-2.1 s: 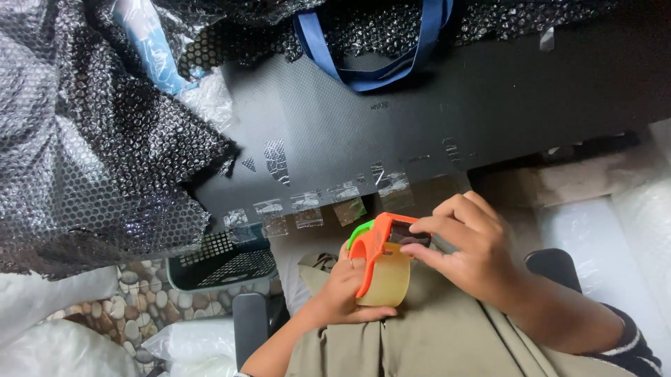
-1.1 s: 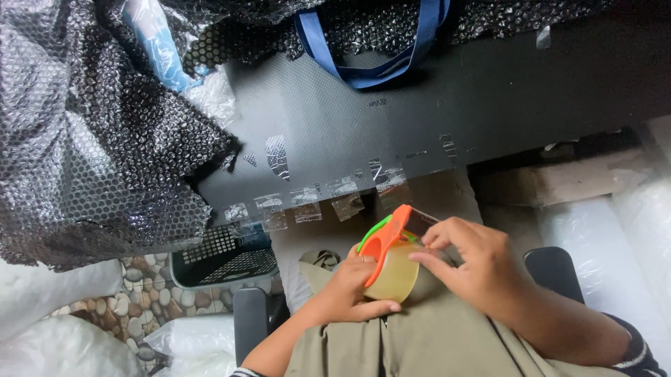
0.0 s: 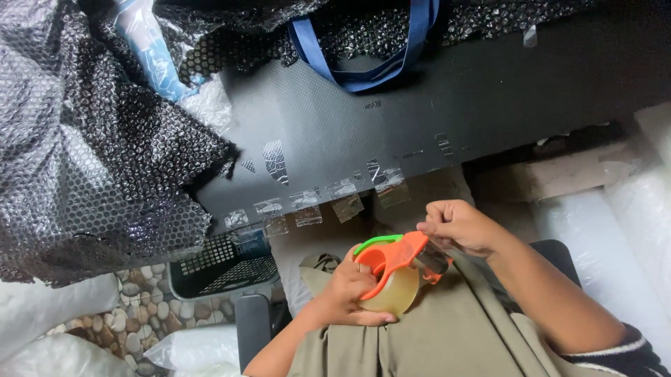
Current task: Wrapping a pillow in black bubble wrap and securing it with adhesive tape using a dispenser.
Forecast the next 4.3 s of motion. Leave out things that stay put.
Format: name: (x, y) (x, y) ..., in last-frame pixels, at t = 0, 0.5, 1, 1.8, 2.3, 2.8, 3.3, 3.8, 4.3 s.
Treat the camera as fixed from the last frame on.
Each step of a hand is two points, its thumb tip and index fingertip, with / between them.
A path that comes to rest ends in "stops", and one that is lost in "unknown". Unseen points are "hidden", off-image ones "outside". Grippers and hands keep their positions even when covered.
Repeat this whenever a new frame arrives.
orange and green tape dispenser: (394, 272) (386, 271) (148, 172) (139, 133) (140, 148) stops
pillow in blue bag and black bubble wrap: (362, 21) (362, 21) (362, 21) outside outside outside outside outside outside
clear tape piece: (425, 231) (435, 200) (439, 175) stops
left hand: (394, 320)/(371, 299) (377, 325)/(352, 297) (187, 206)/(171, 213) (172, 122)/(120, 102) (204, 82)/(187, 51) (203, 159)/(181, 140) (356, 114)/(359, 64) outside (332, 24)/outside
right hand: (417, 227)/(445, 226) (439, 194)/(458, 192) (425, 175)/(454, 141) (425, 47)/(419, 41) (434, 52)/(431, 49) (470, 124)/(463, 124) (445, 148)/(438, 128) (442, 41)/(466, 32) outside

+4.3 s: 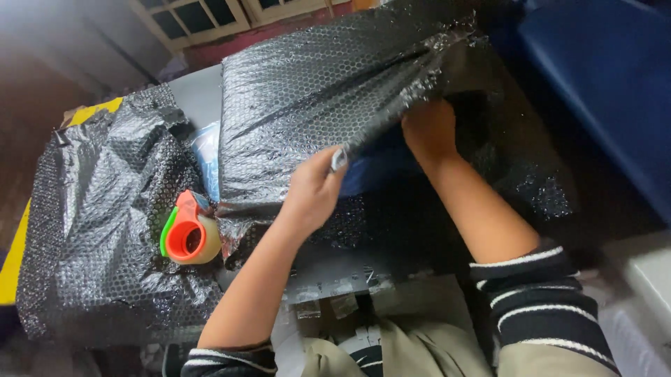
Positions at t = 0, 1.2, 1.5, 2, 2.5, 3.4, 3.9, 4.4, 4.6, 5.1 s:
pillow in blue bag and black bubble wrap: (367, 105) (365, 127) (371, 128) (373, 129) (370, 129) (370, 114) (368, 108) (354, 108) (341, 115) (315, 128)
left hand: (343, 167)/(353, 151) (367, 211)/(371, 190) (367, 214)/(368, 186) (372, 257)/(370, 193) (360, 208)/(362, 200) (359, 166)/(358, 163) (357, 169)/(354, 161) (300, 172)/(291, 158) (208, 260)/(199, 256) (248, 324)/(254, 323)
right hand: (407, 108)/(407, 117) (488, 173)/(494, 165) (491, 172)/(483, 165) (402, 253)/(400, 194) (402, 191)/(405, 193) (400, 188)/(393, 180) (389, 179)/(380, 154) (384, 179)/(377, 150) (385, 177)/(381, 150) (384, 172)/(381, 147)

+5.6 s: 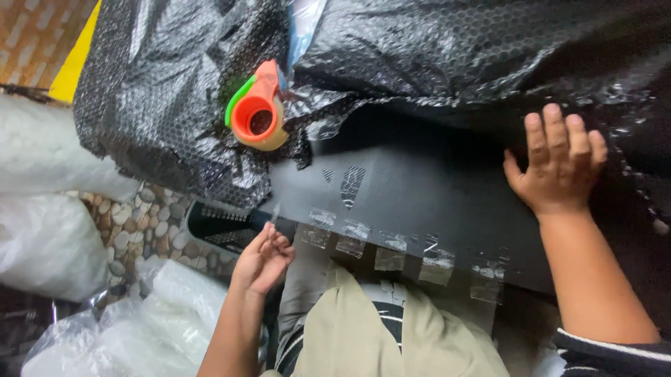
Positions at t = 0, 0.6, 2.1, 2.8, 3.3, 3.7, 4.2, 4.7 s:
pillow in blue bag and black bubble wrap: (477, 47) (531, 35) (574, 24) (593, 54) (589, 45) (585, 50) (592, 32) (568, 27)
clear tape piece: (276, 213) (433, 184) (598, 116) stops
left hand: (267, 224)/(265, 240) (442, 179)/(430, 166) (399, 6)/outside (348, 149)/(347, 131) (373, 190)/(373, 171) (390, 184)/(406, 163) (396, 156)/(396, 148) (396, 144)/(397, 147)
right hand: (508, 149)/(532, 116) (514, 153)/(524, 118) (533, 151)/(530, 119) (501, 180)/(510, 165) (430, 181)/(427, 177) (423, 189)/(430, 206) (420, 135)/(425, 141) (413, 134)/(435, 117)

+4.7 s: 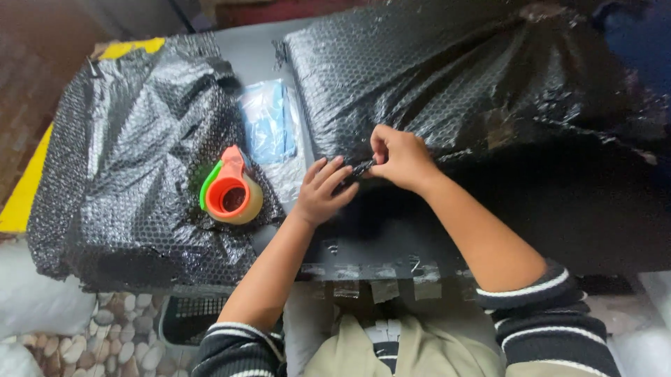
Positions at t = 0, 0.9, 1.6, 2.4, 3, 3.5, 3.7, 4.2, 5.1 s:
pillow in blue bag and black bubble wrap: (446, 79) (390, 125) (412, 108) (431, 90) (451, 77) (453, 81) (432, 76) (416, 95) (425, 86)
clear tape piece: (311, 276) (319, 282) (339, 185) (346, 168) (344, 165) hidden hidden hidden (273, 125)
left hand: (356, 186)/(358, 188) (332, 167)/(336, 164) (333, 167)/(336, 163) (342, 172)/(327, 172) (341, 175)/(338, 161) (343, 176)/(331, 154) (304, 157)/(289, 136) (338, 176)/(326, 159) (470, 237)/(462, 239)
right hand: (367, 175)/(380, 157) (324, 268)/(324, 268) (343, 176)/(352, 177) (354, 162)/(359, 153) (355, 164)/(348, 152) (388, 174)/(389, 143) (561, 154)/(587, 126) (545, 223)/(543, 216) (507, 237)/(500, 200)

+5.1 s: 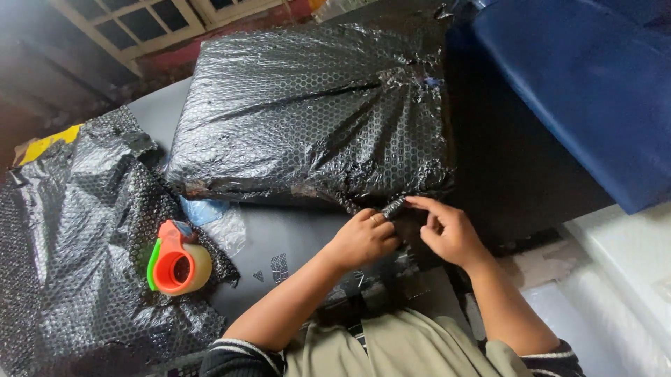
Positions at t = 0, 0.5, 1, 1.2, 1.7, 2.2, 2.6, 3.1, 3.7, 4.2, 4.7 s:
pillow in blue bag and black bubble wrap: (315, 117) (311, 116) (309, 114) (312, 116) (325, 134) (326, 142) (323, 142) (311, 129) (310, 113) stops
clear tape piece: (319, 310) (319, 310) (319, 310) (319, 310) (319, 310) (313, 311) (297, 327) (335, 279) (408, 175) (398, 181) hidden
left hand: (395, 239)/(390, 242) (411, 211)/(409, 203) (411, 207)/(402, 185) (395, 214)/(387, 185) (222, 331)/(217, 329) (307, 319)/(314, 322) (287, 332)/(288, 340) (329, 274)/(323, 267) (394, 197)/(410, 170) (404, 186)/(403, 145) (397, 195)/(392, 151)
right hand: (423, 231)/(408, 200) (408, 214)/(415, 197) (415, 203)/(429, 200) (414, 193)/(430, 199) (423, 189)/(426, 185) (421, 190)/(424, 181) (421, 188)/(423, 180) (415, 194)/(418, 183) (412, 194)/(416, 184) (413, 195)/(416, 184) (458, 182)/(460, 166)

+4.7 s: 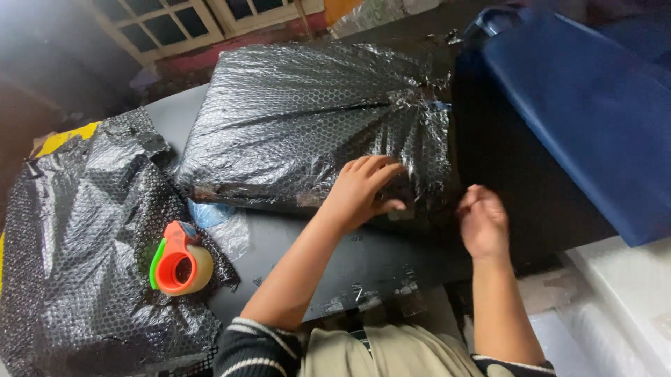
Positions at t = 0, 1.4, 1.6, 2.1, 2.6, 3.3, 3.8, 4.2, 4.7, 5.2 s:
pillow in blue bag and black bubble wrap: (325, 128) (298, 145) (320, 140) (323, 154) (320, 154) (316, 148) (328, 148) (328, 146) (330, 142) (326, 139)
left hand: (403, 212)/(400, 168) (336, 273)/(276, 231) (281, 273)/(231, 225) (318, 276)/(265, 236) (239, 253)/(225, 217) (212, 242)/(179, 213) (322, 240)/(321, 228) (322, 233)/(320, 221) (326, 228)/(319, 220) (315, 249)/(319, 235)
right hand: (464, 203)/(466, 187) (420, 131)/(435, 130) (422, 184)/(444, 192) (339, 281)/(330, 262) (456, 156)/(456, 147) (462, 172)/(474, 153) (344, 251)/(343, 227) (337, 227)/(334, 215) (341, 222)/(344, 219) (356, 208)/(357, 211)

